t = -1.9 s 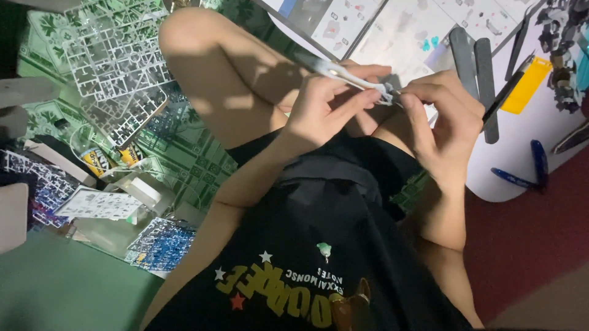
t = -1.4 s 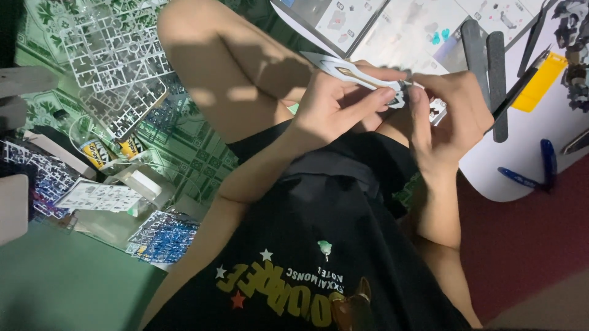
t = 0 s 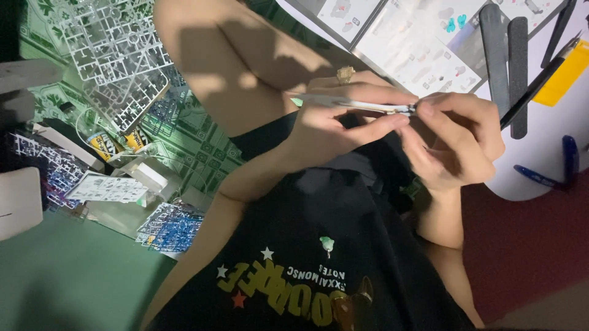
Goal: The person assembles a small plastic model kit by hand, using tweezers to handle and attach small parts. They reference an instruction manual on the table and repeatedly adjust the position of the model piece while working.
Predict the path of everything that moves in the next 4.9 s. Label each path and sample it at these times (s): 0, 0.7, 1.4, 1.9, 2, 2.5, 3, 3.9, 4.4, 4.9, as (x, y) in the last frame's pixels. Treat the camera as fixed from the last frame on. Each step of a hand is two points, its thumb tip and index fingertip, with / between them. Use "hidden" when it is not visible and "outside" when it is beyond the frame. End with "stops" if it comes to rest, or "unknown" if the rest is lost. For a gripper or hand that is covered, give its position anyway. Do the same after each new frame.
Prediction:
white and gold model sword: (354, 105) (355, 145) (408, 96) (494, 120) (497, 126) (492, 89) (467, 92) (489, 115) (488, 111) (474, 102)
left hand: (402, 126)/(405, 98) (408, 161)/(420, 147) (414, 143)/(415, 112) (414, 128)/(427, 121) (419, 134)/(430, 126) (427, 126)/(433, 111) (415, 136)/(408, 138) (417, 155)/(404, 155) (415, 142)/(409, 139) (402, 144)/(393, 144)
right hand: (399, 119)/(424, 107) (412, 148)/(428, 138) (436, 128)/(445, 116) (419, 127)/(429, 114) (419, 130)/(428, 120) (434, 131)/(425, 117) (439, 138)/(433, 138) (433, 150)/(421, 144) (433, 140)/(432, 133) (406, 135)/(406, 129)

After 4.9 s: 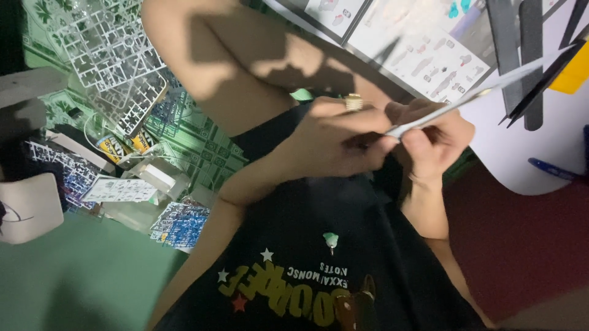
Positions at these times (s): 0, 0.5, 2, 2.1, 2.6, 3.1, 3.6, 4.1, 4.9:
white and gold model sword: (474, 95) (407, 70) (434, 55) (437, 55) (446, 51) (451, 48) (451, 53) (464, 55) (471, 85)
small teal plastic part: (453, 10) hidden (416, 115) (410, 114) (399, 109) (395, 101) (400, 102) (388, 105) (397, 117)
left hand: (393, 144)/(385, 144) (357, 114)/(357, 123) (391, 131)/(395, 90) (391, 129)/(395, 90) (395, 124)/(396, 93) (394, 119)/(395, 91) (396, 120)/(397, 97) (388, 116)/(390, 93) (387, 117)/(402, 105)
right hand: (404, 131)/(404, 124) (436, 66)/(426, 70) (433, 114)/(444, 102) (427, 112)/(437, 104) (422, 115)/(426, 109) (414, 108)/(416, 110) (424, 107)/(423, 117) (406, 108)/(425, 110) (406, 123)/(428, 112)

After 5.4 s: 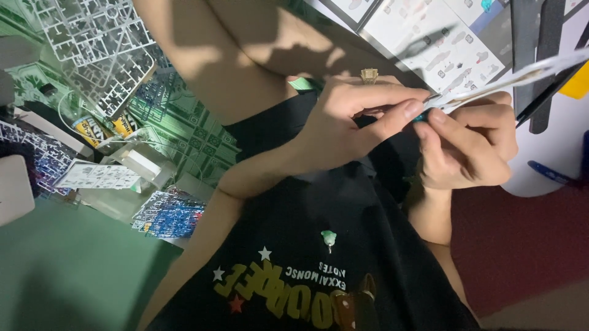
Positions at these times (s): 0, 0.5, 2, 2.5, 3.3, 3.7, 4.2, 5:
white and gold model sword: (502, 84) (497, 79) (507, 83) (521, 91) (388, 55) (393, 62) (481, 92) (462, 104)
small teal plastic part: (487, 4) (487, 4) (487, 4) (487, 4) (487, 4) hidden hidden (427, 112)
left hand: (413, 114)/(427, 99) (408, 126)/(421, 99) (415, 135)/(430, 104) (442, 124)/(451, 102) (328, 88)/(336, 73) (332, 93)/(341, 68) (402, 106)/(418, 73) (418, 125)/(446, 98)
right hand: (417, 124)/(435, 117) (420, 119)/(445, 109) (447, 116)/(456, 100) (443, 110)/(460, 95) (490, 58)/(497, 47) (503, 10)/(506, 2) outside (433, 118)/(439, 119)

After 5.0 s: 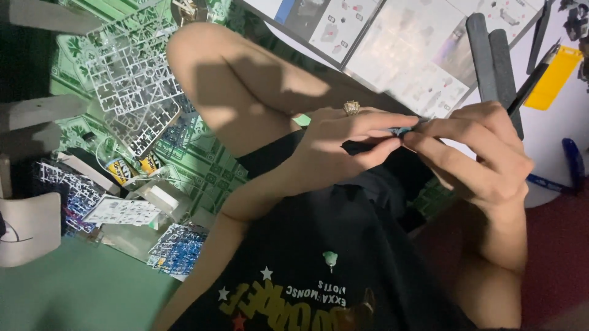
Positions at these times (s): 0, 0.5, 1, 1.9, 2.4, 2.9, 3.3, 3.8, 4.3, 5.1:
white and gold model sword: (426, 123) (426, 137) (452, 136) (464, 145) (487, 169) (497, 200) (511, 233) (485, 228) (482, 215) (471, 125)
small teal plastic part: (403, 133) (399, 133) (402, 130) hidden hidden hidden hidden (430, 207) hidden hidden
left hand: (393, 143)/(406, 118) (389, 144)/(402, 121) (395, 133)/(402, 111) (416, 149)/(421, 120) (435, 156)/(431, 151) (424, 183)/(424, 184) (413, 212)/(426, 212) (406, 208)/(406, 205) (419, 218)/(422, 210) (391, 168)/(389, 160)
right hand: (407, 137)/(412, 138) (405, 146)/(405, 136) (479, 138)/(516, 98) (464, 181)/(486, 136) (430, 164)/(438, 153) (428, 193)/(439, 184) (440, 223)/(445, 218) (459, 220)/(461, 214) (469, 210)/(470, 202) (416, 155)/(438, 134)

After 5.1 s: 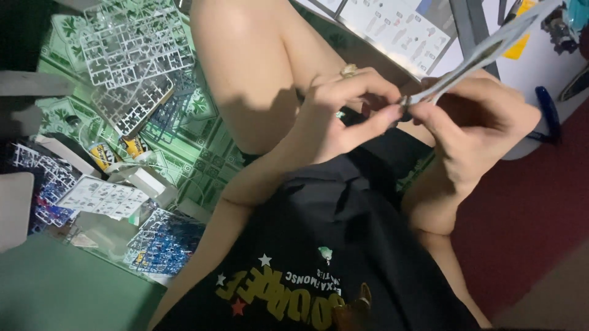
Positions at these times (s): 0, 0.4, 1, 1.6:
white and gold model sword: (474, 63) (433, 36) (418, 60) (438, 27)
small teal plastic part: hidden (414, 110) (425, 94) (434, 81)
left hand: (396, 112)/(395, 102) (402, 105)/(407, 92) (409, 97)/(419, 83) (421, 78)/(425, 65)
right hand: (416, 107)/(438, 82) (423, 112)/(436, 106) (438, 97)/(450, 93) (438, 80)/(445, 76)

